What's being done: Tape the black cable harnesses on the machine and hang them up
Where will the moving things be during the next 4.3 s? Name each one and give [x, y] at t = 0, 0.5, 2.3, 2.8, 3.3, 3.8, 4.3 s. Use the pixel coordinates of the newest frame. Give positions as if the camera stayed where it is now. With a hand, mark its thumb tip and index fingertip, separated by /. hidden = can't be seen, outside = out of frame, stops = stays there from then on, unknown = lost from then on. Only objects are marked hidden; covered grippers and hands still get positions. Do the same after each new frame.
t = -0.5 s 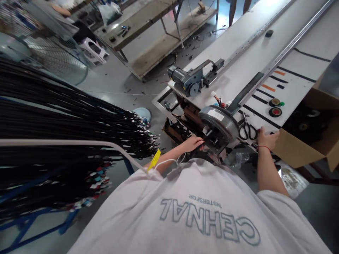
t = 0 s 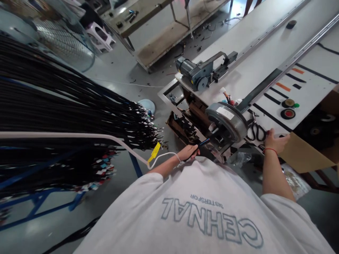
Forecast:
black cable harness: [203, 143] [202, 144] [202, 143] [207, 140] [207, 138] [211, 132] [207, 137]
left hand: [198, 144]/[199, 154] [200, 149]/[202, 149] [197, 145]/[197, 152] [205, 143]/[208, 146] [203, 142]/[206, 143] [209, 133]/[210, 142] [205, 140]/[207, 146]

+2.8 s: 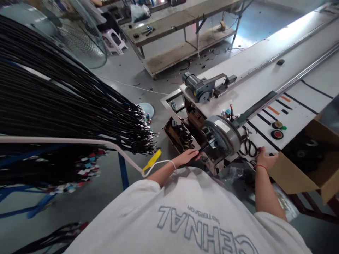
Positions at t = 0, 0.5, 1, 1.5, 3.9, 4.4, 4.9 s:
black cable harness: [203, 150] [202, 148] [207, 143] [203, 147] [203, 149] [204, 146] [201, 153]
left hand: [200, 152]/[203, 156] [199, 151]/[201, 153] [206, 143]/[205, 152] [201, 149]/[201, 155] [202, 150]/[200, 159] [204, 146]/[202, 155] [203, 160]/[200, 161]

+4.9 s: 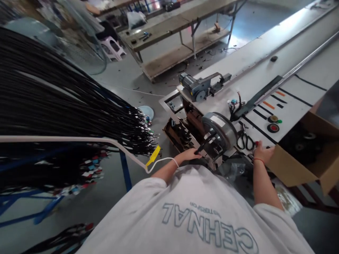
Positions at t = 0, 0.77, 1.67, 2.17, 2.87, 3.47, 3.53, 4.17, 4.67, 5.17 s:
black cable harness: [200, 150] [198, 147] [192, 151] [196, 147] [198, 148] [198, 149] [198, 148] [205, 141] [205, 133] [203, 132]
black scissors: [244, 139] [244, 139] [244, 139] [244, 139] [244, 139] [244, 139] [244, 139] [244, 139] [243, 136] [218, 160]
left hand: [202, 156]/[199, 157] [202, 149]/[200, 151] [191, 158]/[187, 159] [195, 150]/[192, 156] [201, 151]/[198, 154] [200, 152]/[198, 155] [201, 151]/[198, 154] [207, 136]/[208, 138] [209, 134]/[205, 134] [206, 129]/[202, 127]

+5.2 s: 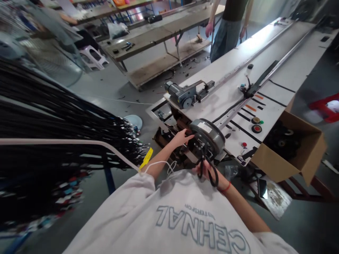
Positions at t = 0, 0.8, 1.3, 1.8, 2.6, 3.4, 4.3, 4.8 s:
black cable harness: [192, 139] [193, 147] [200, 144] [200, 147] [194, 154] [196, 155] [193, 151] [194, 153]
black scissors: [207, 167] [233, 142] stops
left hand: [195, 136]/[191, 134] [195, 141]/[198, 138] [206, 143]/[205, 147] [202, 146]/[206, 142] [198, 156]/[193, 162] [201, 155]/[197, 161] [197, 151]/[197, 153] [197, 151]/[195, 156]
right hand: [205, 161]/[200, 169] [231, 143]/[234, 146] [222, 132]/[216, 135] [256, 123]/[259, 124] [255, 125]/[261, 123] [255, 125]/[261, 123] [232, 143]/[233, 137] [215, 158]/[210, 156]

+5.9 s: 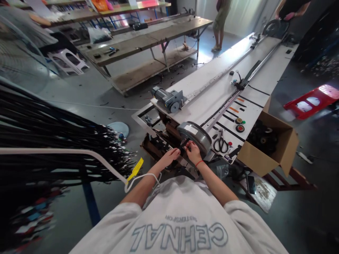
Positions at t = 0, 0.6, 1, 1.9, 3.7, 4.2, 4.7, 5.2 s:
black cable harness: [182, 149] [180, 150] [181, 150] [184, 149] [176, 164] [176, 162] [179, 157] hidden
left hand: [180, 150]/[180, 155] [176, 150]/[176, 160] [178, 148]/[177, 159] [184, 146]/[181, 155] [177, 168]/[176, 174] [177, 167]/[174, 173] [182, 157]/[180, 161] unknown
right hand: [186, 148]/[186, 148] [187, 148]/[186, 149] [187, 150]/[184, 148] [188, 151]/[185, 148] [231, 141]/[243, 141] stops

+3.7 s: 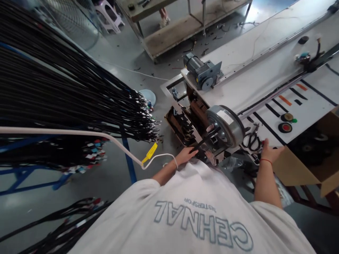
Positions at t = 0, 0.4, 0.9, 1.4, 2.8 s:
black cable harness: [197, 147] [197, 145] [202, 141] hidden hidden
left hand: [198, 151]/[195, 156] [197, 150]/[193, 155] [204, 142]/[202, 145] unknown

